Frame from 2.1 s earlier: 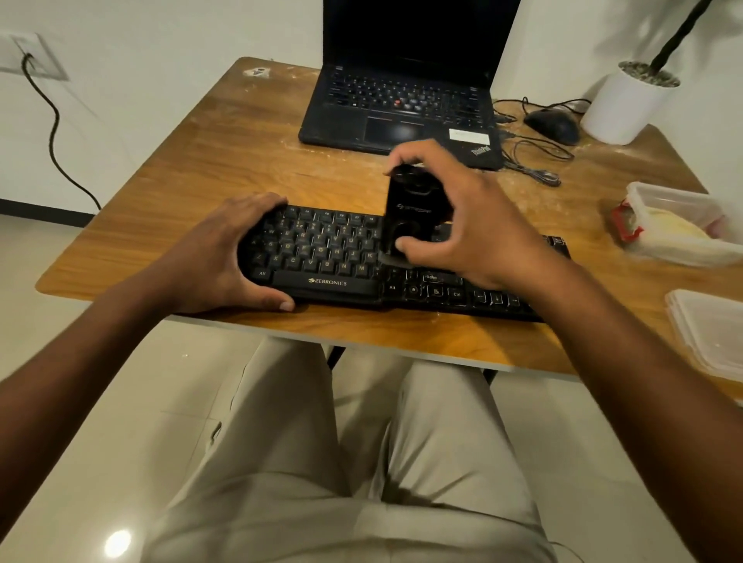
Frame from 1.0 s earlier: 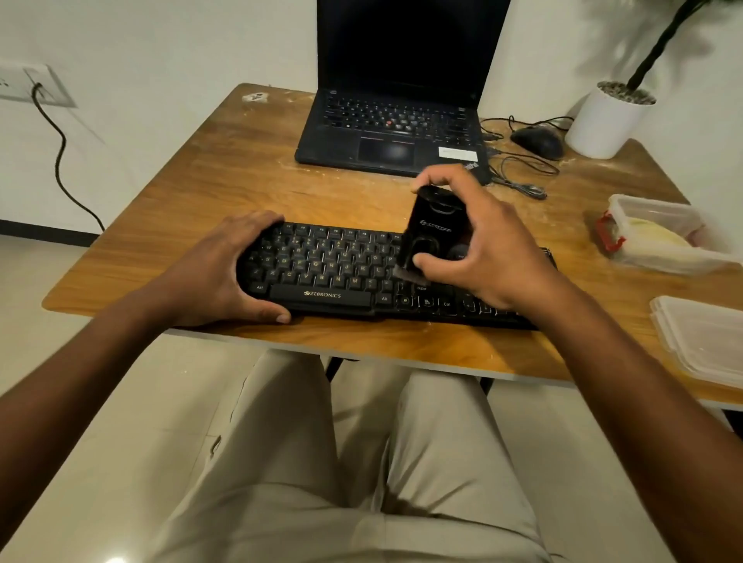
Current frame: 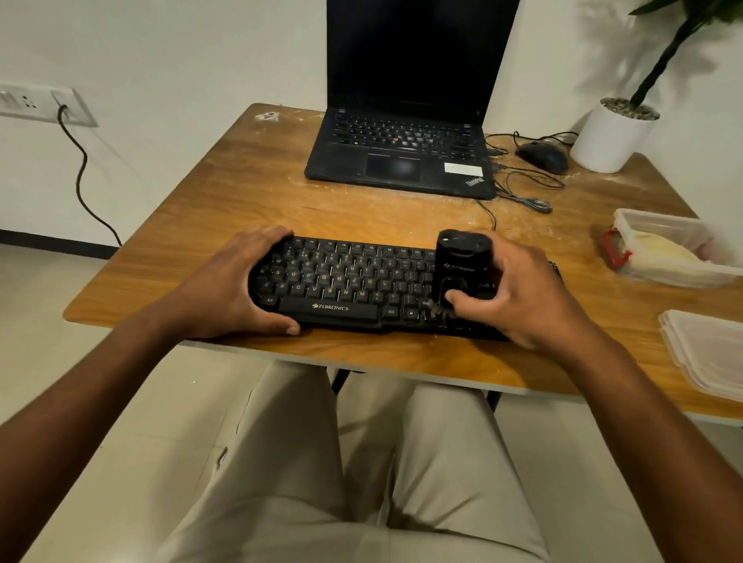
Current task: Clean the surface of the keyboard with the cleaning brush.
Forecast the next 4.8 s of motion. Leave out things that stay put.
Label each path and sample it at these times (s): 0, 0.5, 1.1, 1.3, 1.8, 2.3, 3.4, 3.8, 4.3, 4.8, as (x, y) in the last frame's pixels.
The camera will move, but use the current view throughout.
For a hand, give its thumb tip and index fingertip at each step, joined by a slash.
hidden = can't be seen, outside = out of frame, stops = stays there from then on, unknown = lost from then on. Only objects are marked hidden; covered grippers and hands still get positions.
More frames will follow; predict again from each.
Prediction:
black cleaning brush: (461, 273) (466, 274) (488, 267) (428, 260) (450, 264) (476, 255) (429, 271) (405, 226) (406, 213) (407, 215)
right hand: (443, 299)/(447, 245) (451, 299)/(455, 239) (470, 292)/(478, 233) (413, 285)/(425, 227) (433, 291)/(441, 232) (459, 284)/(467, 219) (416, 298)/(419, 239) (392, 251)/(394, 196) (396, 232)/(399, 183) (395, 233)/(401, 187)

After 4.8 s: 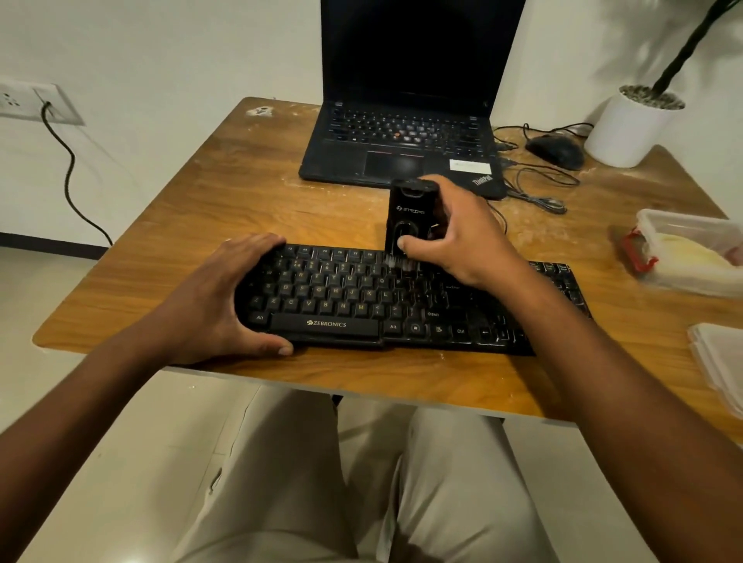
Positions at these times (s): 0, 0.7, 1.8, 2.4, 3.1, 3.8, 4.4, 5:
black cleaning brush: (411, 222) (451, 224) (447, 218) (461, 206) (514, 267) (509, 233) (545, 225) (522, 217)
left hand: (290, 352)/(286, 238) (289, 351)/(285, 237) (289, 351)/(286, 238) (292, 355)/(287, 235) (461, 353)/(452, 242) (455, 356)/(452, 256) (455, 356)/(453, 245) (456, 357)/(454, 251)
right hand: (398, 242)/(404, 191) (437, 248)/(448, 190) (434, 240)/(442, 185) (446, 230)/(458, 171) (492, 291)/(519, 224) (498, 259)/(507, 196) (531, 250)/(541, 187) (505, 240)/(533, 176)

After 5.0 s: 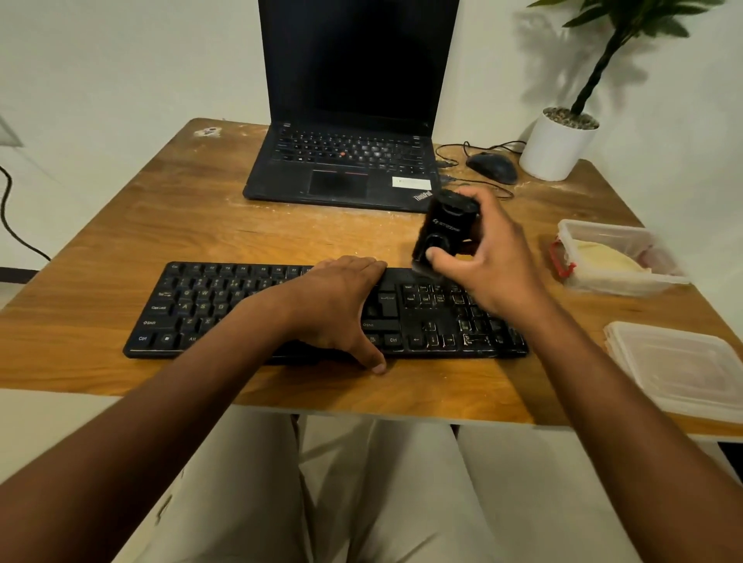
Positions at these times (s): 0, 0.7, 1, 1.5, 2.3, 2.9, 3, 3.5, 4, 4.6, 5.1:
black cleaning brush: (445, 231) (447, 265) (449, 262) (440, 258) (480, 259) (438, 257) (441, 265) (463, 308) (467, 318) (499, 311) (483, 305)
right hand: (431, 253)/(452, 193) (424, 275)/(444, 251) (424, 269)/(446, 248) (416, 264)/(439, 248) (451, 264)/(474, 249) (414, 262)/(438, 246) (416, 270)/(439, 255) (433, 314)/(457, 300) (437, 325)/(460, 303) (464, 318)/(490, 298) (452, 312)/(478, 296)

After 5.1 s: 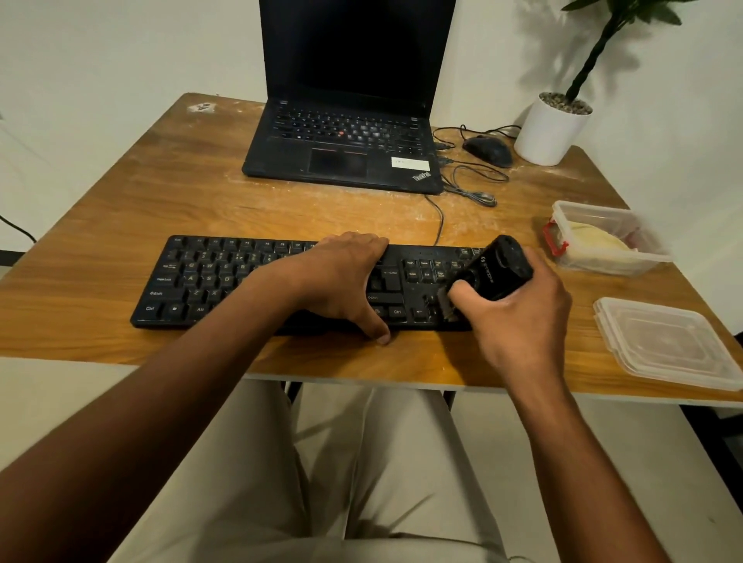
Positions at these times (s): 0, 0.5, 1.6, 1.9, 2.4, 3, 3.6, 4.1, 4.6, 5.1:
black cleaning brush: (486, 276) (478, 274) (439, 254) (474, 248) (457, 243) (439, 237) (427, 218) (436, 218) (438, 218) (505, 205)
right hand: (457, 283)/(481, 268) (449, 283)/(475, 269) (419, 279)/(439, 217) (461, 275)/(466, 215) (447, 268)/(449, 211) (427, 264)/(437, 205) (415, 242)/(420, 186) (427, 242)/(430, 186) (429, 241)/(430, 185) (481, 216)/(508, 178)

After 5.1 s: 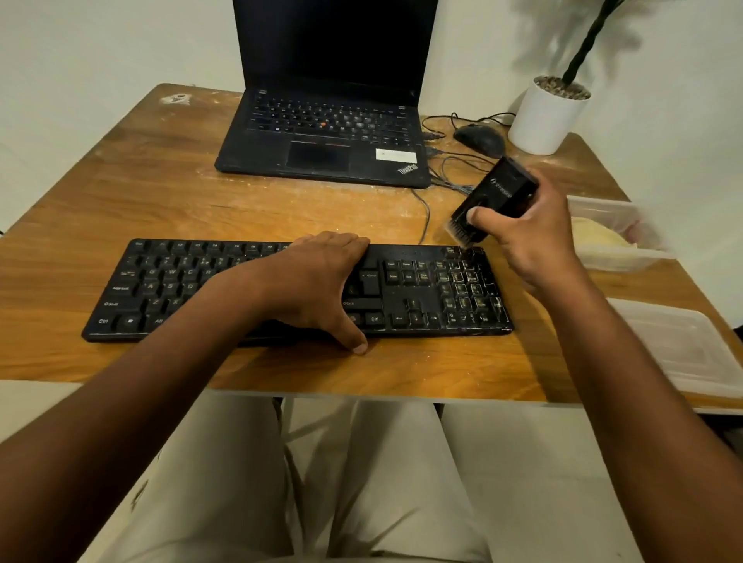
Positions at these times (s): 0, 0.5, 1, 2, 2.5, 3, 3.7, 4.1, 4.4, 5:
black cleaning brush: (492, 201) (502, 207) (505, 208) (487, 211) (472, 217) (470, 219) (514, 235) (480, 239) (497, 233) (473, 240)
right hand: (467, 213)/(496, 172) (472, 219)/(503, 174) (477, 218)/(509, 179) (465, 222)/(496, 187) (453, 230)/(483, 191) (450, 237)/(480, 188) (494, 260)/(519, 203) (457, 253)/(499, 201) (464, 241)/(512, 196) (446, 251)/(466, 240)

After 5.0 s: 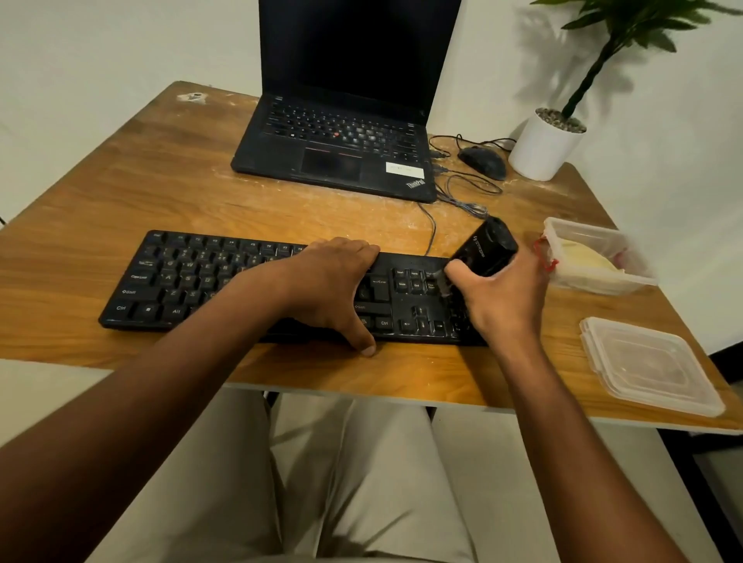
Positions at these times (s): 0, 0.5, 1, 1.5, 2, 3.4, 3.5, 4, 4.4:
black cleaning brush: (479, 254) (487, 257) (487, 260) (482, 270) (474, 248) (486, 276) (499, 296) (488, 266) (481, 254)
right hand: (453, 263)/(472, 254) (459, 265)/(481, 257) (457, 271)/(480, 260) (463, 290)/(486, 239) (457, 271)/(482, 218) (472, 295)/(484, 247) (483, 321)/(495, 270) (472, 291)/(486, 235) (468, 279)/(487, 222)

